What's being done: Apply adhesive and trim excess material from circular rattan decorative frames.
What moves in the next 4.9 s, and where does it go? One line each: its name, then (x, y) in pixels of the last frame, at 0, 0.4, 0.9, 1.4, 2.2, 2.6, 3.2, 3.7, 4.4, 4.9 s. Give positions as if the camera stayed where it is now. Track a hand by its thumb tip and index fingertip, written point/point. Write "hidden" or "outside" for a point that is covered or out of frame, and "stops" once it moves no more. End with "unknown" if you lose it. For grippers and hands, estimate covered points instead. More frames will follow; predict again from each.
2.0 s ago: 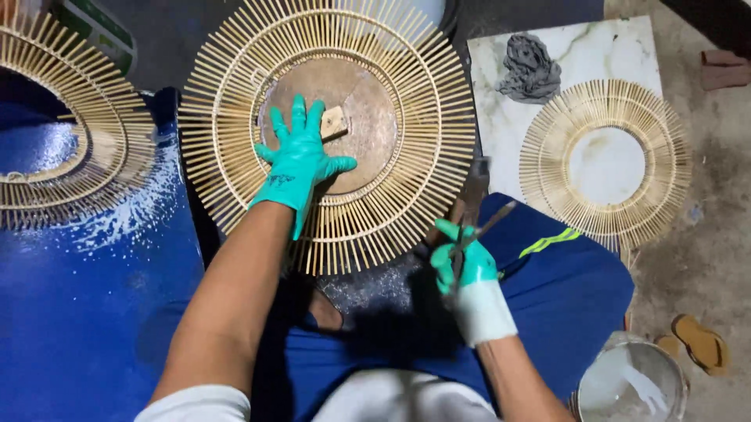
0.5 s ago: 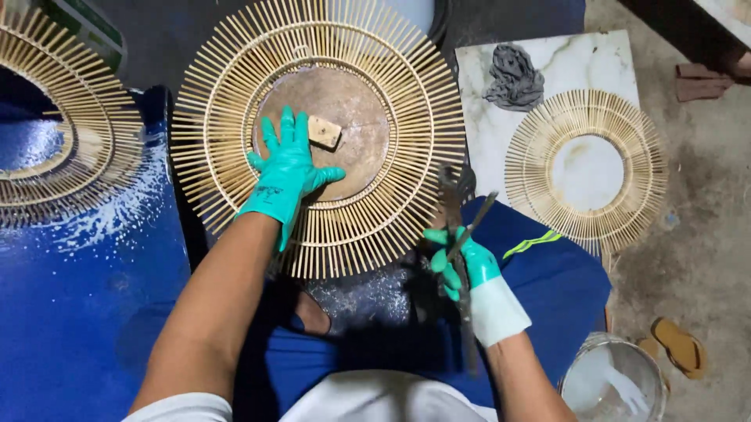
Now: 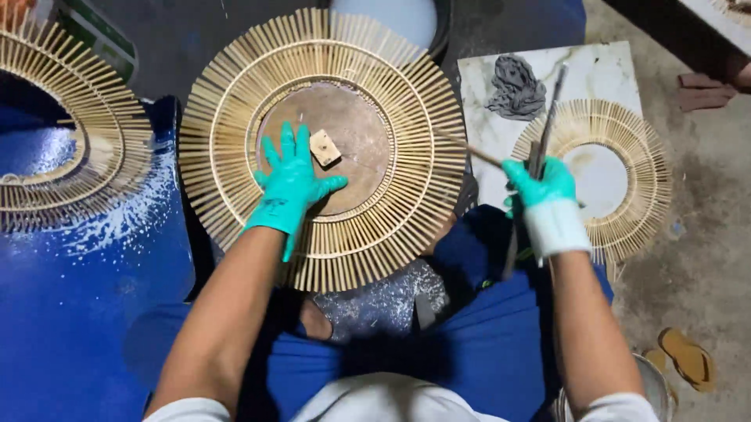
long dark metal shears: (534, 170) (487, 146) (508, 154) (445, 292) (470, 286) (510, 156) (502, 142) (497, 146) (536, 202) (530, 153)
thin wooden stick: (505, 165) (481, 163) (489, 152) (454, 257) (472, 247) (499, 170) (499, 161) (492, 157) (437, 200) (498, 165)
right hand: (506, 163)/(515, 169) (467, 162)/(486, 163) (486, 153)/(494, 164) (442, 267)/(415, 277) (467, 248)/(439, 258) (490, 168)/(505, 176) (485, 158)/(501, 166) (481, 151)/(495, 160) (470, 181)/(459, 176) (493, 160)/(511, 172)

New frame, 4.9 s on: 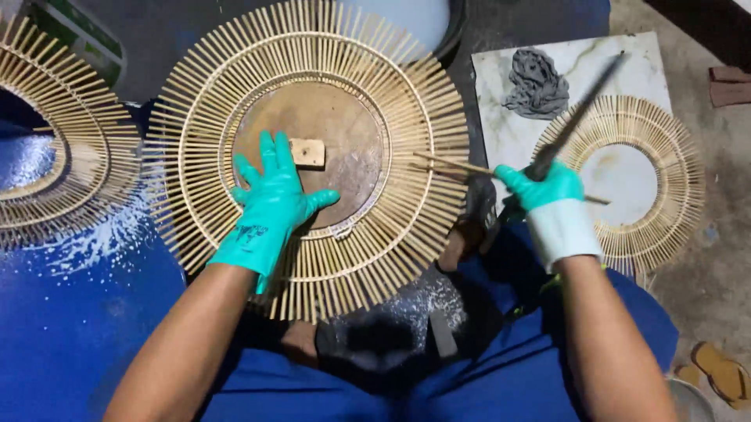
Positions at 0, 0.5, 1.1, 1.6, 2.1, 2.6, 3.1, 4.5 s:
large round rattan sunburst frame: (309, 154) (313, 152) (308, 156) (312, 154) (309, 144) (312, 134) (318, 140) (321, 151)
round wooden turntable with center block: (307, 154) (312, 151) (310, 154) (313, 152) (309, 144) (311, 134) (319, 141) (325, 146)
long dark metal shears: (543, 164) (514, 169) (470, 283) (557, 171) (505, 170) (500, 167) (519, 168) (521, 259)
thin wooden stick: (507, 177) (489, 183) (491, 293) (506, 177) (484, 183) (481, 178) (501, 180) (408, 255)
left hand: (337, 200)/(276, 132) (335, 203)/(287, 130) (338, 192)/(278, 126) (330, 195)/(289, 128) (331, 196)/(287, 116) (334, 193)/(293, 116) (323, 201)/(302, 125) (328, 197)/(312, 120)
right hand: (501, 172)/(522, 184) (482, 177)/(494, 182) (466, 259)/(438, 263) (524, 178)/(528, 181) (477, 180)/(496, 174) (478, 175)/(494, 172) (496, 175)/(507, 176) (447, 251)/(443, 238)

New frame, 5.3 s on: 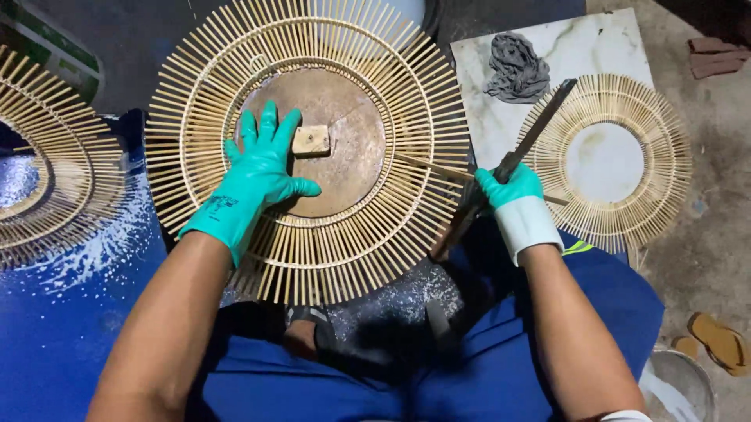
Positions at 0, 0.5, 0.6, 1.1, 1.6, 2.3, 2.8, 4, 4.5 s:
long dark metal shears: (507, 168) (545, 176) (547, 188) (558, 194) (544, 176) (510, 171) (474, 274) outside (622, 372)
thin wooden stick: (479, 179) (427, 203) (418, 197) (438, 199) (545, 136) (473, 166) (451, 249) hidden outside
left hand: (315, 197)/(295, 115) (327, 186)/(293, 107) (326, 187)/(294, 108) (315, 195)/(300, 114) (327, 182)/(293, 108) (321, 199)/(308, 117) (321, 192)/(300, 117) (331, 188)/(295, 132) (336, 319)/(332, 258)
right hand: (479, 175)/(492, 178) (493, 166)/(485, 159) (480, 177)/(476, 169) (483, 188)/(481, 178) (551, 139)/(556, 144) (493, 164)/(498, 172) (453, 236)/(425, 243) outside (654, 375)/(639, 373)

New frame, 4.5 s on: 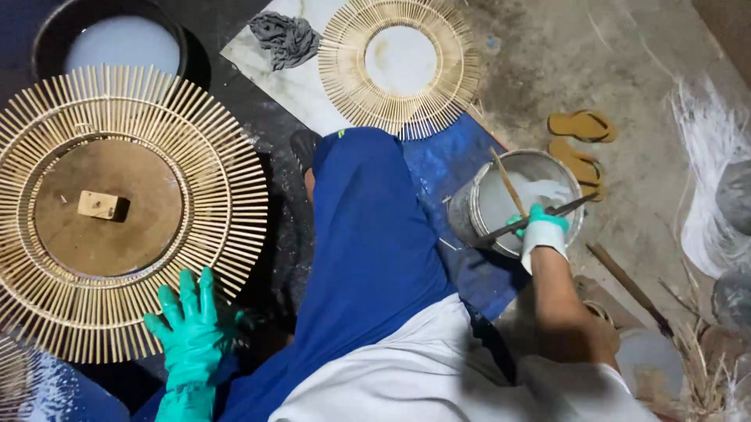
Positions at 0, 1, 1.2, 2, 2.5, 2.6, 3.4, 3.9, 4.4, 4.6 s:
large round rattan sunburst frame: (108, 209) (88, 133) (1, 179) outside outside outside (156, 180) (133, 189) stops
long dark metal shears: (534, 219) (523, 230) (520, 233) hidden hidden hidden (273, 169) stops
thin wooden stick: (510, 188) (517, 205) stops
left hand: (246, 320)/(204, 274) (131, 215)/(119, 183) (58, 235)/(26, 203) outside outside outside (39, 288)/(43, 276) (26, 302)/(32, 293) (108, 127)/(117, 128) (119, 96)/(137, 105)

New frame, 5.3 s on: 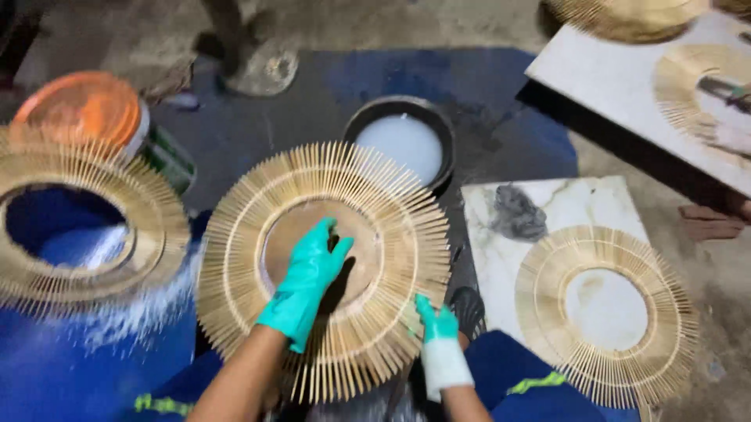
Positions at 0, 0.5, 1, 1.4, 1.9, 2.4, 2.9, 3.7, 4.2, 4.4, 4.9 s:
large round rattan sunburst frame: (322, 260) (333, 248) (332, 247) (322, 245) (328, 250) (335, 252) (332, 264) (322, 263) (320, 250) stops
round wooden turntable with center block: (322, 253) (322, 253) (322, 253) (323, 240) (332, 244) (339, 246) (335, 256) (330, 256) (327, 243) stops
long dark metal shears: (428, 321) (428, 321) (456, 327) (479, 331) (408, 284) (413, 296) (429, 328) (466, 360) (469, 356) (464, 354) (456, 346)
left hand: (346, 237)/(331, 224) (345, 279)/(318, 229) (391, 257)/(374, 200) (344, 302)/(292, 255) (335, 309)/(285, 263) (306, 305)/(292, 249) (324, 298)/(294, 252) (343, 288)/(308, 242) (344, 286)/(305, 244) (341, 286)/(295, 247) (345, 287)/(299, 248)
right hand: (422, 295)/(423, 292) (431, 284)/(427, 278) (430, 286)/(430, 281) (481, 304)/(485, 300) (412, 285)/(414, 252) (415, 302)/(411, 275) (421, 317)/(422, 291) (465, 330)/(471, 312) (458, 314)/(459, 295) (454, 319)/(455, 301) (456, 318)/(465, 297)

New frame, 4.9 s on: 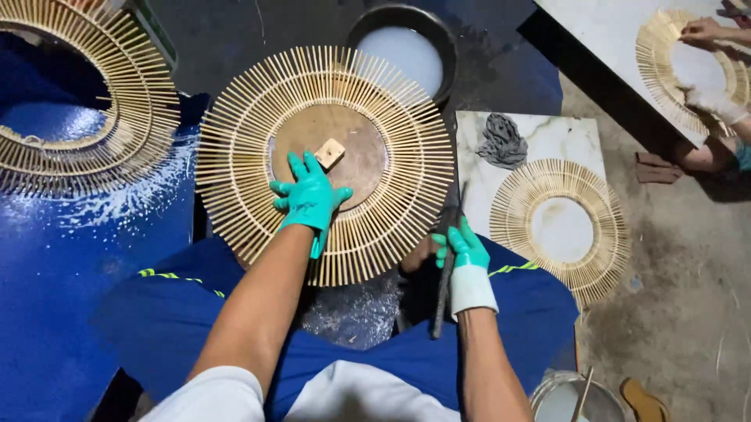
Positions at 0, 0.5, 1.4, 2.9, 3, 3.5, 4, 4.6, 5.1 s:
right hand: (453, 233)/(460, 217) (449, 233)/(451, 217) (452, 228)/(455, 213) (448, 229)/(450, 213) (446, 224)/(451, 208) (446, 229)/(448, 214) (447, 223)/(453, 207) (441, 221)/(447, 203) (445, 228)/(449, 213)

